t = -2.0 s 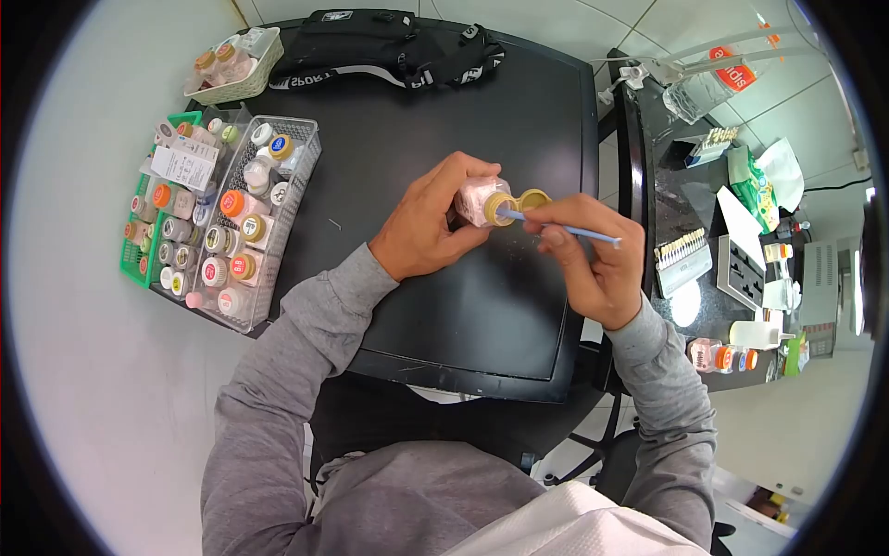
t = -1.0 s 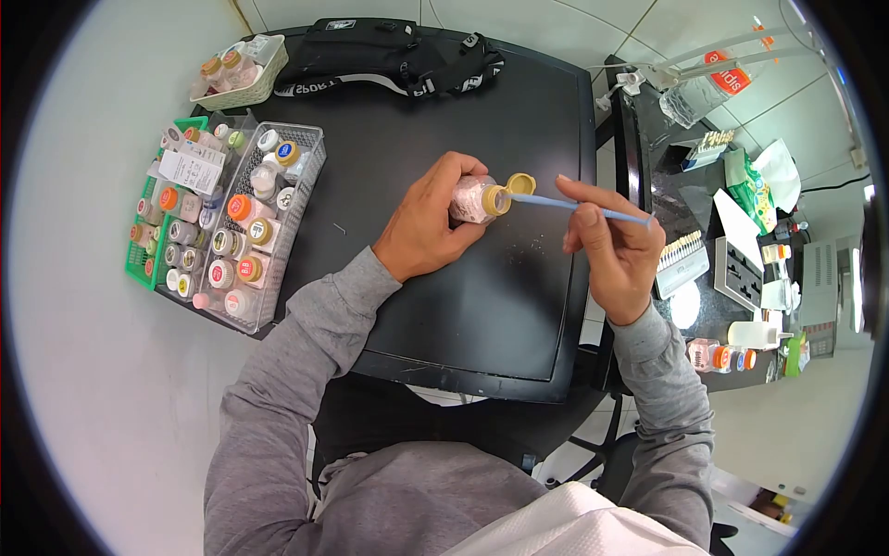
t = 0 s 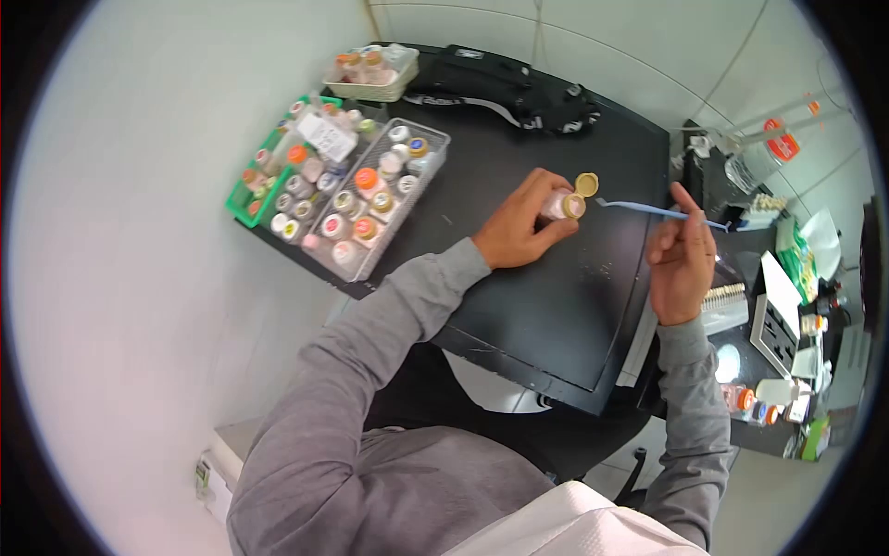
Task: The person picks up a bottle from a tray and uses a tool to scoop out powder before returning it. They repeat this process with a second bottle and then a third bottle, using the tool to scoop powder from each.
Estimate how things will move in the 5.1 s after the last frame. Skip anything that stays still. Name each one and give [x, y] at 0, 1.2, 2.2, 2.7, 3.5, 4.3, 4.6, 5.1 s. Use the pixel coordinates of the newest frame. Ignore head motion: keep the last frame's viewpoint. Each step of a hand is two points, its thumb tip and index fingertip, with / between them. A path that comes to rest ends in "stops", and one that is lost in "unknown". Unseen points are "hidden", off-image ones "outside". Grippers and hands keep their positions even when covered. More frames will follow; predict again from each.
light blue double-ended spatula tool: [663, 213] [644, 212] [646, 212] [647, 211] [637, 210] [662, 243] [634, 245] [638, 236]
pink powder bottle with gold flip cap: [563, 206] [404, 146] [398, 169] [395, 178] stops
pale blue powder bottle with gold flip cap: [420, 152] hidden hidden [437, 108] [574, 233] [576, 224] [581, 224] [587, 231]
left hand: [572, 227]/[566, 189] [420, 155]/[421, 118] [427, 154]/[418, 138] [442, 114]/[441, 90] [579, 217]/[590, 223] [583, 249]/[595, 205] [588, 252]/[597, 201] [598, 266]/[596, 208]
right hand: [700, 212]/[671, 185] [670, 201]/[645, 184] unknown

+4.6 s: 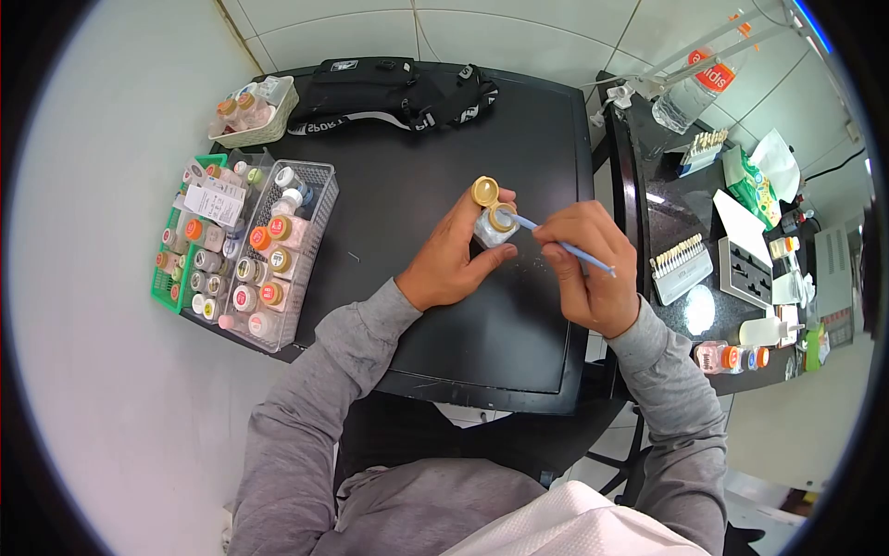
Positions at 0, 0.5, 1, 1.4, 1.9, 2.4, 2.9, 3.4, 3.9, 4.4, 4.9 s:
light blue double-ended spatula tool: [558, 243] [562, 229] [569, 230] [567, 239] [582, 225] [585, 221] [583, 223] [578, 226] [584, 223] [588, 215] [571, 231]
pale blue powder bottle with gold flip cap: [496, 225] [504, 232] [510, 234] [509, 238] [516, 236] [514, 227] [514, 227] [507, 230] [510, 229] [519, 228] [502, 231]
left hand: [511, 253]/[508, 194] [525, 268]/[509, 202] [524, 273]/[517, 210] [521, 275]/[524, 217] [525, 269]/[520, 215] [522, 263]/[519, 209] [513, 256]/[523, 196] [511, 266]/[518, 188] [519, 257]/[503, 211] [512, 256]/[517, 197] [521, 263]/[496, 208]
right hand: [546, 244]/[543, 233] [556, 223]/[538, 223] [563, 223]/[546, 230] [567, 226]/[546, 240] [587, 216]/[559, 227] [583, 217]/[554, 224] [592, 213]/[561, 227] [573, 223]/[549, 233] [584, 215]/[561, 224] [583, 214]/[558, 219] [568, 230]/[549, 235]

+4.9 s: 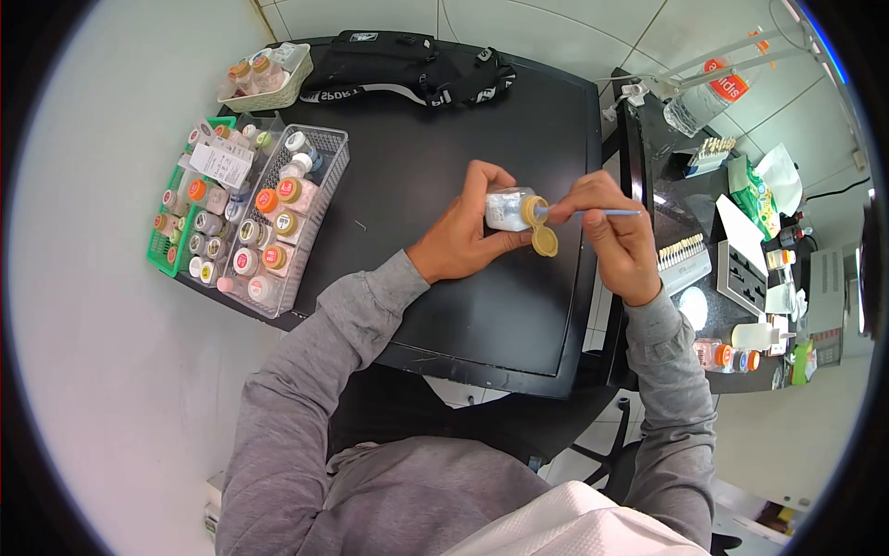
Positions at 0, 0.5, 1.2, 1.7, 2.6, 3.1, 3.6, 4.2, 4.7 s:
left hand: [530, 242]/[510, 187] [527, 238]/[514, 190] [528, 242]/[500, 191] [534, 249]/[521, 205] [528, 240]/[516, 193] [526, 246]/[493, 194] [528, 241]/[512, 191] [530, 241]/[512, 183] [526, 248]/[504, 201]

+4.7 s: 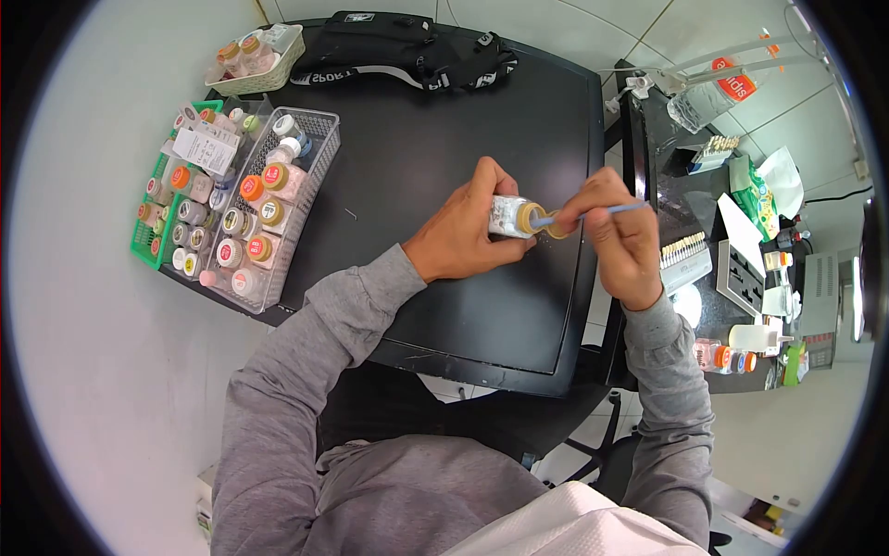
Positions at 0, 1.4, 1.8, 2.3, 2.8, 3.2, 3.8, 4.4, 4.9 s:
left hand: [526, 242]/[505, 192] [532, 236]/[505, 181] [526, 237]/[520, 181] [533, 239]/[515, 185] [530, 236]/[514, 181] [520, 227]/[524, 174] [525, 233]/[525, 174] [528, 242]/[527, 181] [530, 243]/[518, 184]
right hand: [583, 210]/[561, 217] [560, 220]/[556, 218] [556, 220]/[551, 217] [565, 223]/[557, 219] [558, 225]/[553, 219] [569, 221]/[562, 219] [575, 214]/[561, 213] [571, 217]/[564, 214] [567, 218]/[554, 221]

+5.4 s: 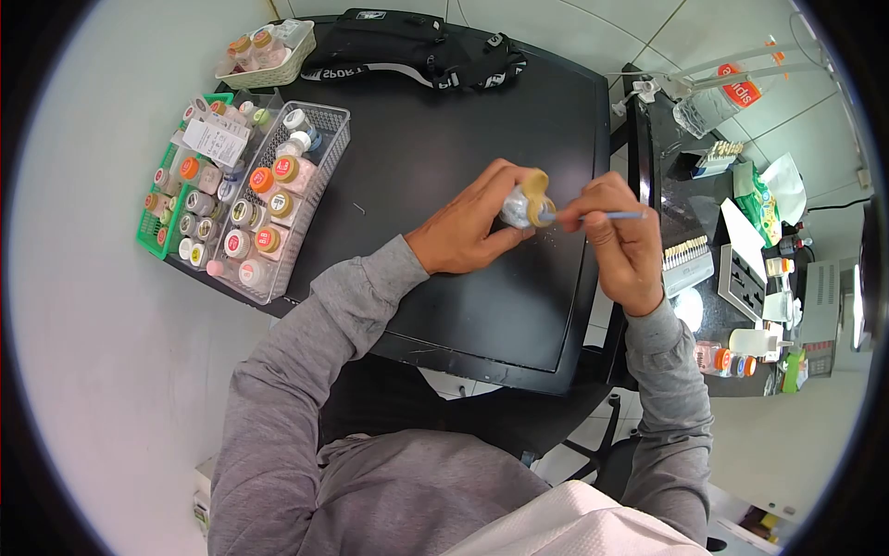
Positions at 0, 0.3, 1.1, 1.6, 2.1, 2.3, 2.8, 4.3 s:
left hand: [526, 236]/[541, 184] [536, 249]/[542, 196] [537, 247]/[539, 193] [531, 239]/[533, 192] [538, 250]/[545, 196] [538, 256]/[536, 204] [539, 249]/[540, 186] [533, 234]/[532, 183]

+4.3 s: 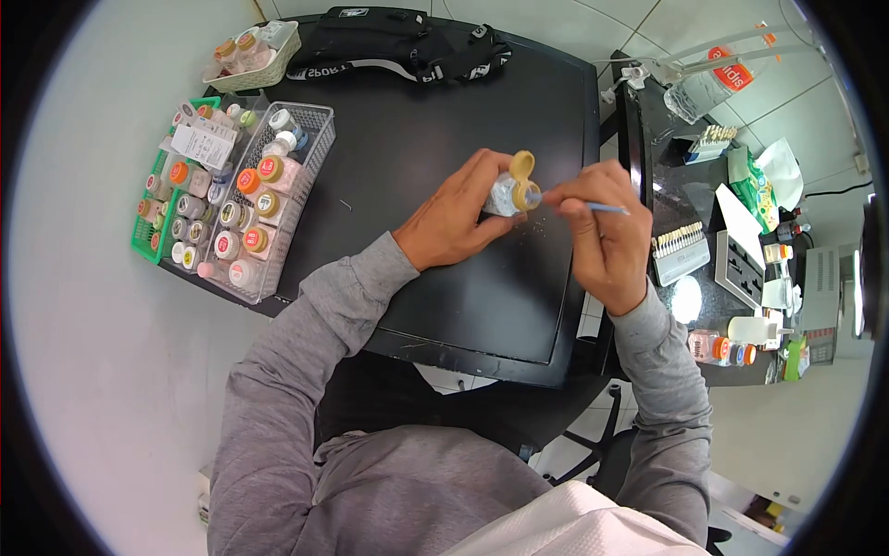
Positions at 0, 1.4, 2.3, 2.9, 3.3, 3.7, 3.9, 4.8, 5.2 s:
left hand: [519, 224]/[517, 172] [523, 235]/[499, 175] [512, 222]/[511, 164] [515, 218]/[518, 169] [517, 224]/[524, 176] [521, 234]/[500, 180] [520, 232]/[504, 178] [518, 224]/[539, 172] [516, 214]/[531, 161]
right hand: [559, 199]/[556, 199] [556, 207]/[551, 204] [558, 200]/[549, 198] [560, 201]/[555, 202] [564, 208]/[554, 206] [547, 214]/[543, 214] [553, 211]/[552, 208] stops

